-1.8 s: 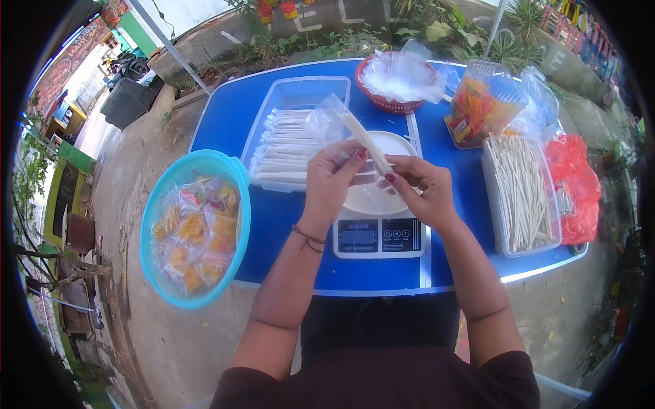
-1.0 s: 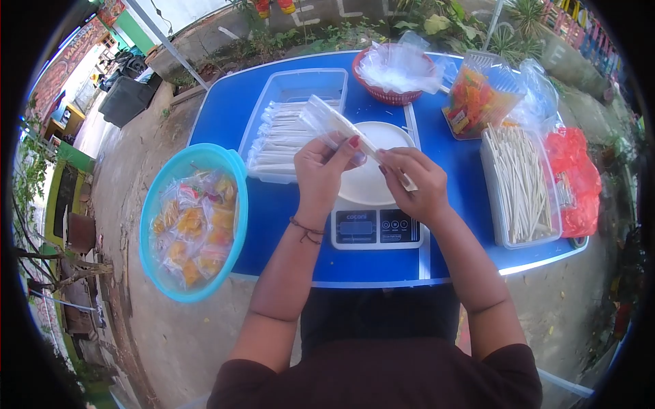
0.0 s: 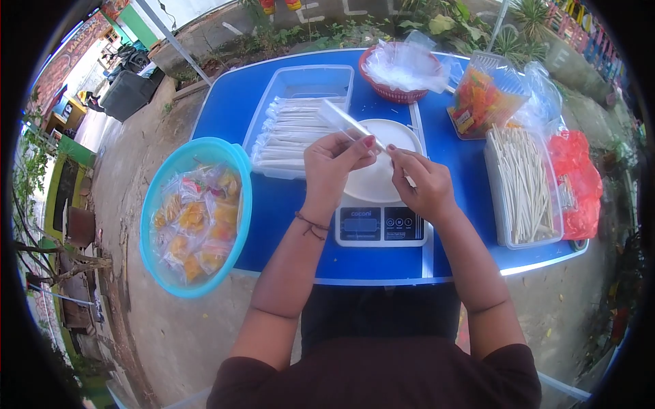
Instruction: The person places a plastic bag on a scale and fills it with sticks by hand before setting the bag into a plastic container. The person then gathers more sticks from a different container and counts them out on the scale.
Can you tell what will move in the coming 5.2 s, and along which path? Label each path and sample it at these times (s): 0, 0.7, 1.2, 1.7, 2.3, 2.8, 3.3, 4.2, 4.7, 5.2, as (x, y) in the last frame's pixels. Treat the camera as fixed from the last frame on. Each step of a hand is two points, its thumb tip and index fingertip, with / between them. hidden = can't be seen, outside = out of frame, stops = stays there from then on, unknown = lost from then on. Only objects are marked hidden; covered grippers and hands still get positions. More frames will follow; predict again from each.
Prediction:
clear plastic bag of sticks: (363, 135) (368, 137) (369, 137) (359, 130) (284, 64) (305, 90) (311, 93) (313, 101) (313, 101) (320, 104)
left hand: (367, 141)/(366, 135) (365, 137)/(364, 124) (364, 136)/(362, 129) (358, 135)/(347, 122) (301, 108)/(300, 98) (312, 113)/(303, 104) (310, 107)/(305, 88) (308, 102)/(301, 102) (307, 106)/(298, 102) (304, 107)/(296, 98)
right hand: (397, 167)/(391, 151) (398, 165)/(391, 151) (401, 160)/(397, 145) (395, 150)/(393, 146) (318, 72)/(309, 72) (326, 83)/(322, 85) (326, 88)/(323, 89) (324, 98)/(322, 97) (324, 106)/(322, 101) (326, 91)/(321, 88)

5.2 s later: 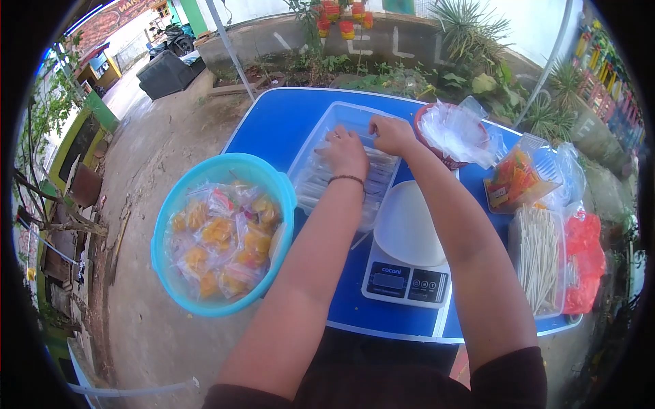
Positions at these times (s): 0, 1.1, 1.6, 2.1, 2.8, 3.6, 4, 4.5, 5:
bunch of pale sticks: hidden hidden hidden (550, 255) (542, 232) (427, 210) (411, 213) (411, 221) (413, 223)
left hand: (354, 149)/(346, 138) (496, 235)/(502, 218) (523, 284)/(531, 273) (526, 282)/(536, 268) (554, 249)/(555, 243) (440, 215)/(442, 213) (407, 191)/(417, 207) (409, 202)/(425, 206) (417, 215)/(422, 199)
right hand: (377, 138)/(373, 134) (516, 231)/(517, 224) (535, 277)/(543, 280) (545, 271)/(547, 273) (536, 263)/(547, 247) (438, 250)/(443, 246) (426, 259)/(437, 250) (429, 255)/(436, 246) (424, 259)/(433, 245)

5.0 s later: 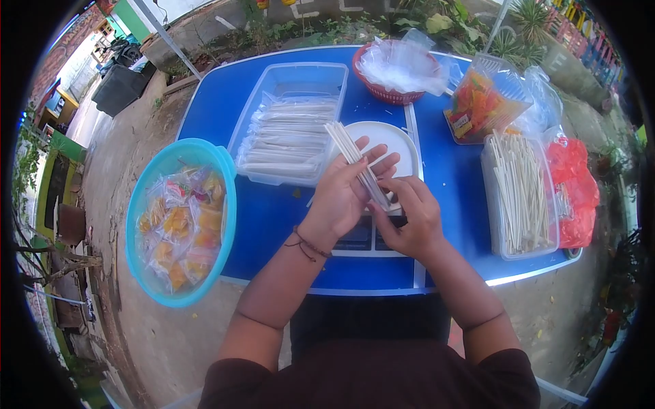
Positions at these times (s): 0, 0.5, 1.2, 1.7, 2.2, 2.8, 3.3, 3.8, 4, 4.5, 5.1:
bunch of pale sticks: (357, 166) (357, 165) (362, 165) (357, 158) (357, 160) (360, 162) (352, 158) (341, 157) (345, 157) (359, 160) (361, 160)
left hand: (361, 157)/(367, 140) (362, 156)/(368, 138) (369, 158)/(375, 139) (366, 156)/(370, 136) (366, 157)/(370, 135) (369, 159)/(373, 137) (363, 157)/(367, 134) (346, 146)/(348, 130) (350, 153)/(355, 131) (373, 159)/(373, 136) (378, 165)/(375, 139)
right hand: (378, 203)/(382, 185) (380, 214)/(399, 199) (381, 205)/(386, 191) (381, 213)/(379, 196) (387, 203)/(384, 190) (389, 201)/(387, 191) (397, 194)/(394, 186) (406, 184)/(405, 176) (399, 187)/(399, 181) (387, 199)/(391, 192) (391, 195)/(389, 189)

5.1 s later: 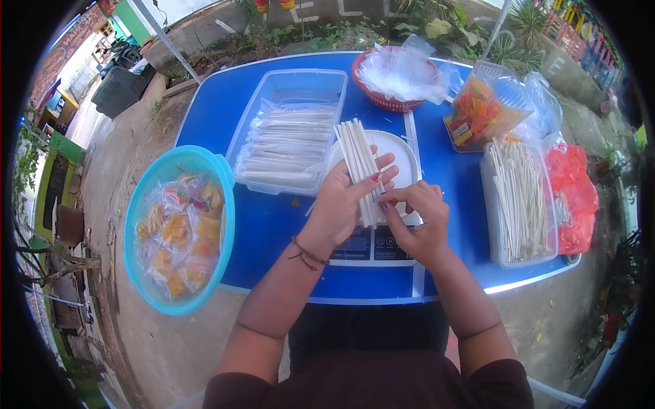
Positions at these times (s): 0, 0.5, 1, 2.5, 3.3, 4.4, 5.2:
bunch of pale sticks: (360, 171) (351, 168) (343, 165) (358, 171) (347, 169) (363, 173) (361, 174)
left hand: (377, 176)/(374, 149) (368, 167)/(360, 144) (357, 161)/(350, 141) (373, 171)/(370, 145) (359, 166)/(359, 142) (377, 172)/(377, 148) (372, 173)/(375, 147)
right hand: (390, 206)/(388, 200) (403, 197)/(402, 190) (406, 193)/(406, 182) (389, 206)/(397, 206) (404, 186)/(412, 186) (394, 201)/(399, 204) (384, 210)/(392, 212)

